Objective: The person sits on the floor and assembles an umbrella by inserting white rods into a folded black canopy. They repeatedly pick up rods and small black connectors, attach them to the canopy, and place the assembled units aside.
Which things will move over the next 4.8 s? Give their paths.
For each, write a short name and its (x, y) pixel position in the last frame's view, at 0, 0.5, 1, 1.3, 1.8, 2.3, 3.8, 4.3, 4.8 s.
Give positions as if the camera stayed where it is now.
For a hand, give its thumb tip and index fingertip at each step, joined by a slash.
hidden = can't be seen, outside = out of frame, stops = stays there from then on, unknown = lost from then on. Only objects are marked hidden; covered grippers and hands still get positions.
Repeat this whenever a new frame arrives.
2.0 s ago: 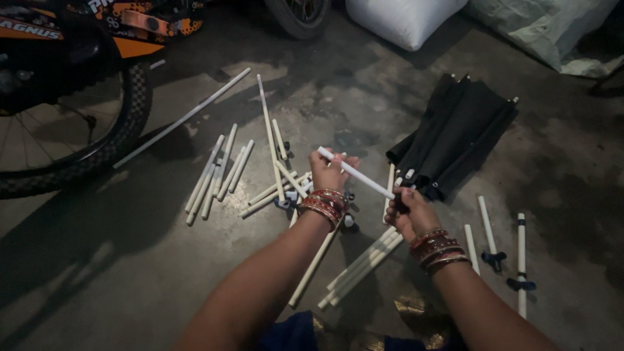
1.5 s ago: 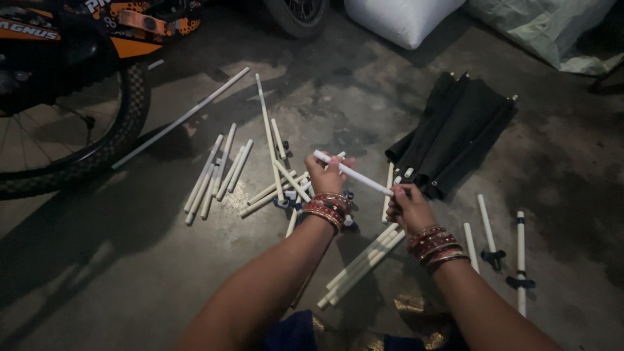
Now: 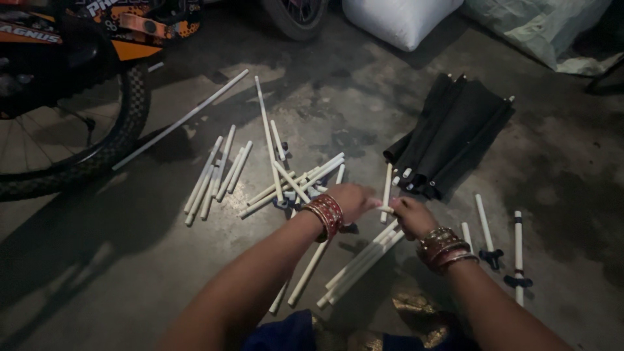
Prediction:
white plastic rod: (359, 202) (354, 207) (347, 201) (345, 201) (346, 203) (350, 203) (356, 196) (353, 194) (350, 191)
small black connector: (398, 210) (393, 210) (392, 197) (390, 193) (389, 201) (394, 199) (399, 195) stops
left hand: (378, 203)/(372, 199) (375, 210)/(377, 205) (372, 200)/(373, 199) (371, 198)/(372, 196) (372, 202)/(372, 199) (378, 199)/(379, 194) (371, 199)/(375, 194) (369, 199)/(370, 192) (356, 197)/(361, 188)
right hand: (391, 198)/(389, 211) (396, 194)/(389, 211) (394, 192)/(393, 190) (401, 186)/(397, 198) (391, 191)/(394, 176) (400, 189)/(395, 195) (408, 189)/(401, 197) (408, 189)/(402, 200) (412, 188)/(407, 199)

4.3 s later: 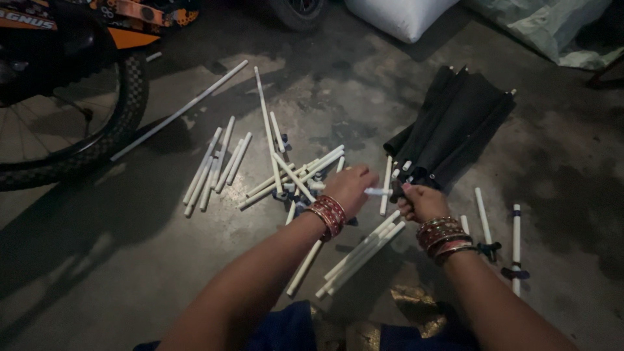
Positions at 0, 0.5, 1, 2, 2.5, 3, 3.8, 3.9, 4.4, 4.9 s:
white plastic rod: (352, 189) (350, 186) (318, 192) hidden hidden hidden hidden hidden hidden hidden
small black connector: (398, 191) (402, 189) (400, 193) (384, 198) (388, 196) (393, 190) (402, 183) stops
white rod with blue end: (270, 180) (270, 180) (270, 180) (270, 180) (269, 189) (251, 183) (355, 191) (357, 193) (349, 191) (352, 188)
left hand: (368, 194)/(370, 188) (355, 192)/(360, 183) (328, 191)/(331, 188) (320, 192)/(328, 186) (256, 200)/(258, 198) (250, 193)/(247, 192) (360, 192)/(361, 190) stops
right hand: (407, 184)/(401, 195) (412, 183)/(406, 194) (408, 193)/(404, 194) (388, 202)/(389, 197) (392, 201)/(392, 196) (397, 195)/(398, 191) (407, 188)/(406, 184) stops

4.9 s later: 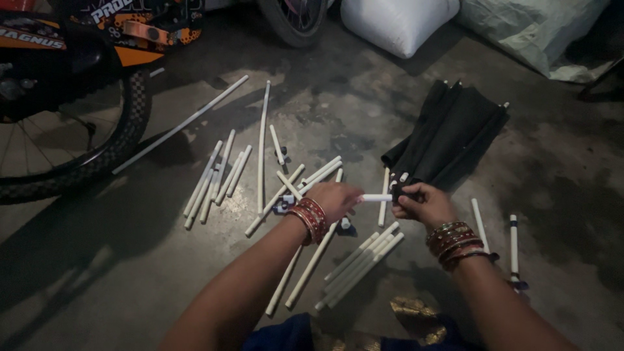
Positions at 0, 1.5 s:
small black connector: (397, 195) (431, 205)
white rod with blue end: (351, 199) (384, 190)
left hand: (360, 200)/(359, 197) (344, 179)/(346, 173)
right hand: (402, 198)/(401, 191) (422, 200)/(425, 203)

